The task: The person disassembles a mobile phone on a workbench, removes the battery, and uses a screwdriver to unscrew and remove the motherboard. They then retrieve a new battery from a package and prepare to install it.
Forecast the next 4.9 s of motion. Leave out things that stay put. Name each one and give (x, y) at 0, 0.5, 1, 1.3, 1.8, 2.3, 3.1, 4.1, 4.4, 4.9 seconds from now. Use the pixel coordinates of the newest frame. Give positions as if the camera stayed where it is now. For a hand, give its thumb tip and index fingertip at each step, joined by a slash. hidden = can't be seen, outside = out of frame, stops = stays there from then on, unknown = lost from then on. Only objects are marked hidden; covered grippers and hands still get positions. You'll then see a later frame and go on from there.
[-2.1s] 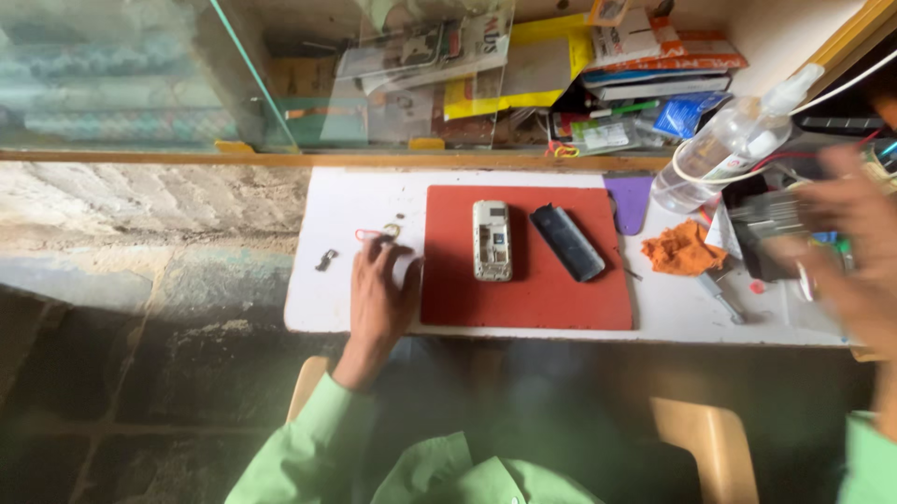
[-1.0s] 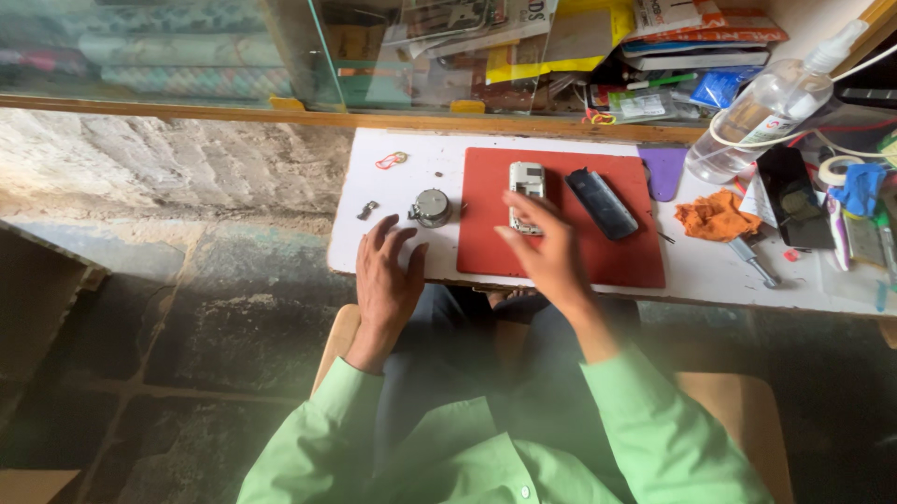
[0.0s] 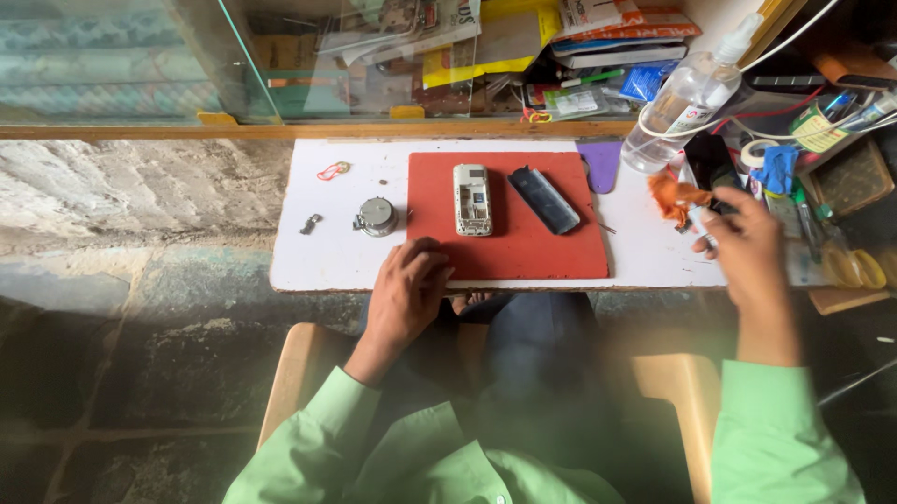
white mobile phone body: (472, 200) (476, 200) (477, 240) (474, 237) (474, 237) (466, 237) stops
grey precision screwdriver: (702, 231) (695, 224) (628, 253) (643, 200) (563, 242) (542, 260) (528, 253) (656, 212) (670, 218) (678, 262)
small round metal disc: hidden (695, 179) (625, 211) (633, 190) (553, 210) (530, 232) (516, 238) (611, 220) (634, 216) (638, 222)
left hand: (446, 268)/(443, 255) (479, 187)/(471, 157) (466, 238)/(436, 207) (460, 249)/(439, 204) (454, 258)/(440, 206) (487, 244)/(476, 218) (507, 232)/(512, 235) (464, 267)/(472, 259) (453, 267)/(460, 259) (439, 272)/(441, 267)
right hand: (699, 218)/(714, 193) (708, 217)/(702, 192) (641, 247)/(626, 227) (641, 204)/(644, 190) (550, 236)/(543, 215) (545, 256)/(524, 237) (531, 256)/(525, 233) (631, 220)/(648, 217) (651, 219)/(662, 204) (671, 252)/(675, 236)

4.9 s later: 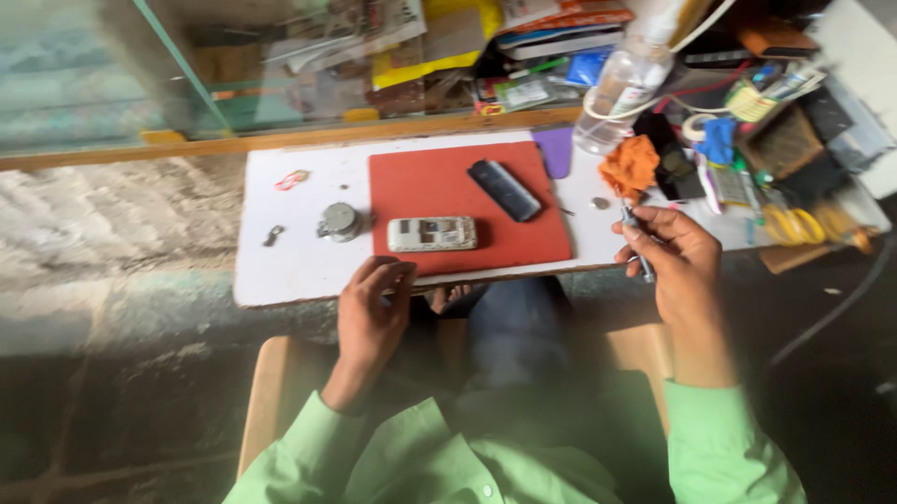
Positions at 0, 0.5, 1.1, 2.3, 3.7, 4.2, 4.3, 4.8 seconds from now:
grey precision screwdriver: (636, 241) (510, 261) (526, 275) (518, 230) (519, 222) (533, 217) (529, 219) (519, 224)
left hand: (409, 273)/(411, 268) (339, 246)/(325, 234) (321, 237)/(318, 227) (413, 218)/(404, 215) (441, 234)/(427, 221) (412, 261)/(395, 219) (410, 261)/(394, 219) (409, 261)/(401, 226)
right hand: (631, 233)/(633, 217) (513, 265)/(508, 244) (527, 279)/(522, 258) (518, 241)/(522, 222) (526, 223)/(537, 204) (528, 227)/(535, 208) (522, 227)/(529, 209) (508, 231)/(517, 218)

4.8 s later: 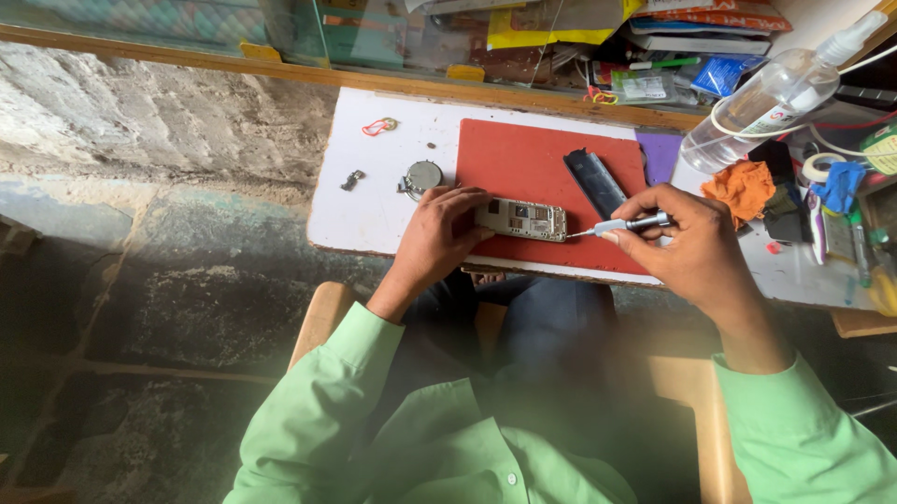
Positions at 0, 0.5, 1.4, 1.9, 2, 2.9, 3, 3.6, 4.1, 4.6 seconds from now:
grey precision screwdriver: (625, 225) (617, 225) (602, 213) (598, 216) (592, 214) (590, 212) (589, 213) (589, 215) (600, 198) (621, 195)
right hand: (610, 231)/(624, 218) (596, 230)/(612, 216) (586, 222)/(596, 205) (581, 224)/(589, 204) (577, 222)/(583, 200) (575, 223)/(568, 202) (573, 220)/(576, 201) (573, 221)/(576, 204) (597, 201)/(607, 153) (588, 207)/(614, 176)

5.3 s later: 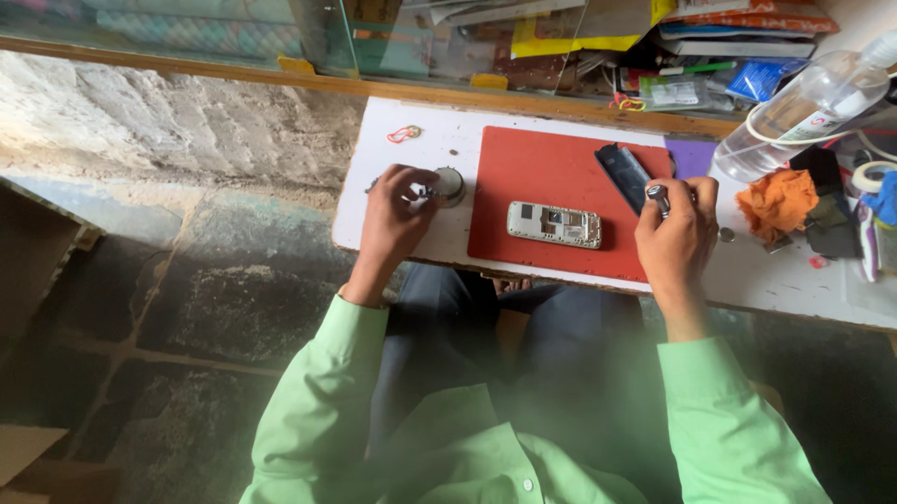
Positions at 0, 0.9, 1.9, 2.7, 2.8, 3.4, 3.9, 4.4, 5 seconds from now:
grey precision screwdriver: (659, 197) (690, 201) (608, 209) (610, 222) (608, 223) (678, 222) stops
left hand: (437, 198)/(434, 178) (495, 180)/(494, 182) (536, 198)/(531, 195) (545, 206)/(541, 207) (547, 205)/(542, 206) (570, 254)/(559, 225) (601, 267)/(556, 213) (603, 267)/(552, 214) (584, 265)/(562, 221)
right hand: (651, 197)/(655, 188) (675, 188)/(673, 191) (627, 202)/(612, 199) (616, 212)/(619, 205) (616, 217)/(617, 211) (670, 212)/(686, 204) (675, 217)/(694, 208) stops

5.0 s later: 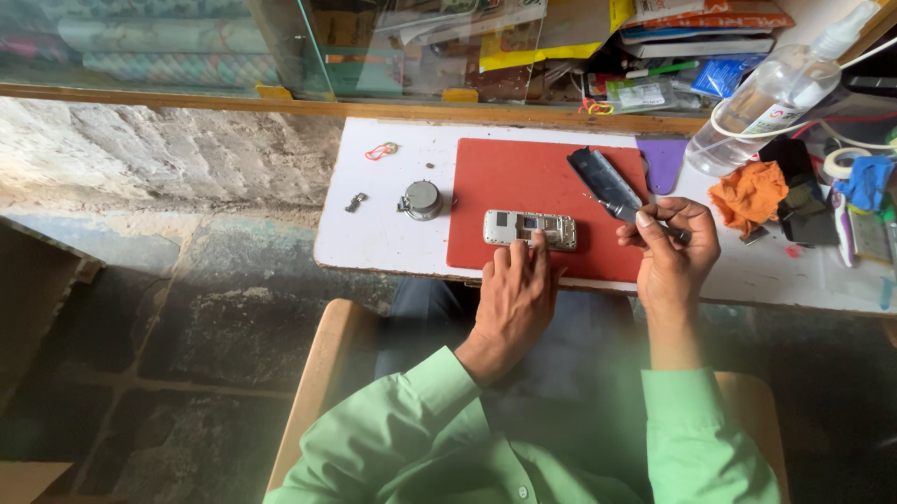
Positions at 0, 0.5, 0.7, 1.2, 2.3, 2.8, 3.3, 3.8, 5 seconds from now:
grey precision screwdriver: (645, 223) (643, 223) (644, 223) (654, 226) (625, 221) (614, 206) (596, 183) stops
left hand: (559, 270)/(535, 228) (565, 255)/(526, 224) (550, 255)/(525, 222) (505, 249)/(498, 190) (503, 252)/(496, 189) (504, 251)/(496, 189) (503, 247)/(494, 197) stops
right hand: (646, 218)/(664, 205) (645, 218)/(663, 206) (645, 218)/(665, 205) (645, 230)/(674, 200) (616, 224)/(634, 190) (599, 210)/(613, 180) (587, 196)/(586, 165) (568, 194)/(569, 169) (575, 191)/(578, 173)

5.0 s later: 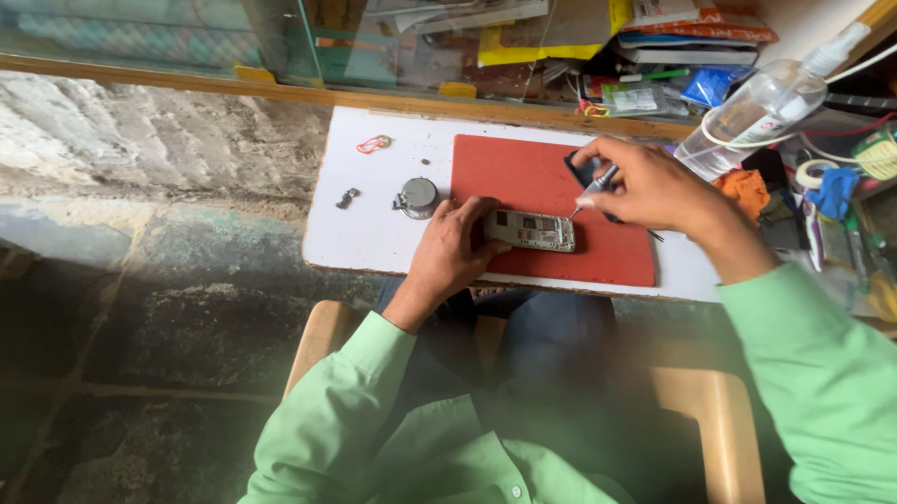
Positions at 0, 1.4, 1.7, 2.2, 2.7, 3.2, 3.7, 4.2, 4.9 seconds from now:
grey precision screwdriver: (596, 186) (594, 187) (588, 189) (590, 189) (597, 186) (649, 218) (650, 224) (650, 228) (649, 232)
left hand: (500, 248)/(494, 203) (502, 247)/(495, 203) (500, 247)/(495, 203) (502, 246)/(496, 204) (501, 244)/(497, 209) (501, 247)/(498, 201) (420, 186)/(418, 173) (394, 178)/(391, 178) (394, 169)/(392, 175)
right hand: (580, 194)/(583, 175) (581, 192)/(580, 173) (574, 185)/(582, 168) (577, 188)/(586, 171) (581, 191)/(589, 163) (643, 218)/(658, 195) (648, 224)/(666, 214) (646, 226)/(665, 218) (645, 230)/(665, 222)

